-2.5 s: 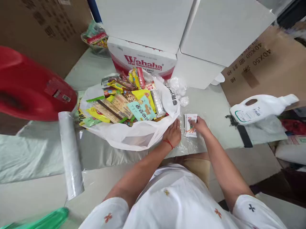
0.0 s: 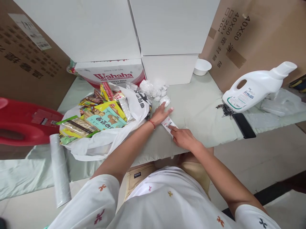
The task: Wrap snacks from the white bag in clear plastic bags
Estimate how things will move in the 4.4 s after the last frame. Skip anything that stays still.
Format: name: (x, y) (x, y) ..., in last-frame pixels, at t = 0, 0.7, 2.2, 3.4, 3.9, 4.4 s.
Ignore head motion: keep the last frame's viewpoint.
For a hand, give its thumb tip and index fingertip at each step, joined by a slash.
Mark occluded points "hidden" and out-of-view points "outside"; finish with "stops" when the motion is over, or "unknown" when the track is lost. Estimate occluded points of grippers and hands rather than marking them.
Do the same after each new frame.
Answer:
small white snack packet: (169, 125) (176, 130) (174, 129) (172, 130) (176, 123) (174, 127)
clear plastic wrap piece: (169, 125) (178, 133) (178, 137) (172, 129) (176, 123) (174, 127)
left hand: (171, 109)/(166, 103) (171, 125)/(174, 125) (175, 135)/(179, 134) (167, 125)/(168, 121) (172, 127)/(171, 125) (170, 121)/(171, 122)
right hand: (176, 137)/(171, 134) (175, 144)/(173, 138) (183, 156)/(175, 139) (172, 141)/(169, 126) (179, 121)/(176, 118) (176, 130)/(174, 132)

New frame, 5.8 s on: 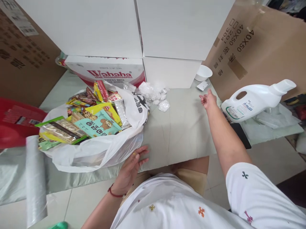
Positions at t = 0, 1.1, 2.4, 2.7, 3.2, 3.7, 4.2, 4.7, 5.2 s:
clear plastic wrap piece: (164, 106) (167, 130) (176, 146) (173, 139) (175, 134) (176, 134) (178, 132) (173, 138) (171, 133)
left hand: (139, 153)/(146, 148) (156, 143)/(155, 138) (169, 141)/(165, 141) (169, 137)/(166, 140) (160, 133)/(160, 136) (178, 137)/(173, 135) (161, 133)/(161, 134) (174, 142)/(169, 141) (157, 136)/(153, 139)
right hand: (205, 89)/(202, 94) (170, 124)/(170, 124) (181, 137)/(177, 140) (173, 137)/(174, 138) (183, 132)/(184, 133) (179, 133)/(179, 132) (183, 138)/(185, 137) (182, 133)/(183, 128) (187, 131)/(188, 133)

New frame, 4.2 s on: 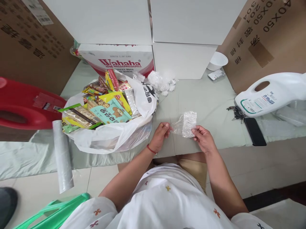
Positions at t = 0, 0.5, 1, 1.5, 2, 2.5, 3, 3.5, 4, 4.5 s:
clear plastic wrap piece: (186, 124) (182, 129) (180, 125) (192, 138) (189, 127) (188, 128) (203, 102) (186, 120) (186, 120) (184, 124)
left hand: (169, 124)/(170, 125) (183, 133)/(177, 132) (166, 126)/(161, 129) (178, 131)/(179, 132) (167, 130)/(171, 121) (181, 125)/(180, 123) (178, 111)/(177, 112) (165, 138)/(166, 141) (177, 113)/(178, 114) (179, 122)/(174, 111)
right hand: (192, 130)/(194, 129) (191, 125)/(192, 120) (197, 123)/(198, 125) (204, 128)/(203, 121) (195, 119)/(194, 120) (190, 121)/(191, 122) (232, 94)/(234, 92) (204, 129)/(201, 129) (205, 131)/(199, 132) (193, 110)/(195, 109)

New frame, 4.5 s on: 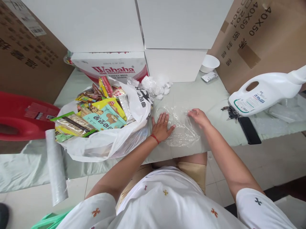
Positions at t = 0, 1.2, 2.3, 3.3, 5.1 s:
clear plastic wrap piece: (179, 126) (176, 127) (178, 126) (177, 123) (174, 122)
teal and yellow snack packets: (105, 116) (105, 116) (105, 116) (105, 116) (110, 111)
left hand: (175, 125)/(169, 114) (165, 120)/(164, 114) (167, 123)/(163, 113) (168, 123)/(163, 114) unknown
right hand: (188, 112)/(190, 111) (159, 159)/(158, 159) (194, 142)/(198, 148) (193, 130)/(199, 127) (108, 113)/(116, 106)

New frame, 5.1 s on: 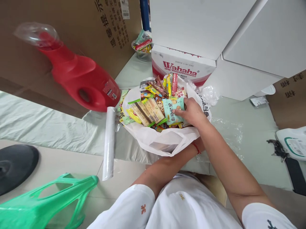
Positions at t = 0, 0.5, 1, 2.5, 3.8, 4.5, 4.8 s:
clear plastic wrap piece: (227, 139) (227, 139) (227, 139) (236, 146) (228, 141) (249, 151) (242, 153)
teal and yellow snack packets: (174, 110) (164, 117) (236, 120) (222, 141) (220, 141) (240, 147) (233, 148)
right hand: (173, 112)/(179, 106) (166, 120)/(172, 115) (229, 122)/(227, 118) (247, 155)/(243, 156) (223, 150)/(217, 149) (229, 156)/(221, 151) (244, 152)/(243, 145)

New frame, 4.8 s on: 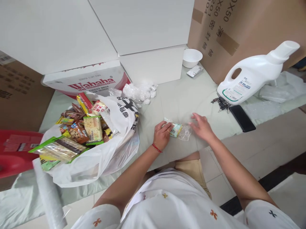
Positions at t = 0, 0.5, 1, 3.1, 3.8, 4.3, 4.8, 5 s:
clear plastic wrap piece: (178, 130) (172, 126) (172, 126) (185, 64) stops
teal and yellow snack packets: (174, 129) (170, 126) (172, 126) (185, 64) stops
clear plastic wrap piece: hidden hidden hidden (143, 93) (163, 117) (180, 116) (174, 128) (171, 130)
crumpled clear plastic wad: hidden hidden hidden hidden (151, 118) (150, 124) stops
left hand: (170, 129)/(174, 127) (173, 137)/(177, 128) (170, 127)/(168, 120) (137, 165)/(142, 163) (150, 137)/(150, 131) (157, 122)/(148, 115) (169, 127)/(167, 130) (160, 130)/(158, 133)
right hand: (189, 126)/(188, 119) (176, 123)/(177, 126) (182, 134)/(172, 128) (157, 79)/(157, 78) (158, 116)/(163, 117) (177, 123)/(180, 122) (177, 126)/(175, 125) (180, 125)/(182, 128)

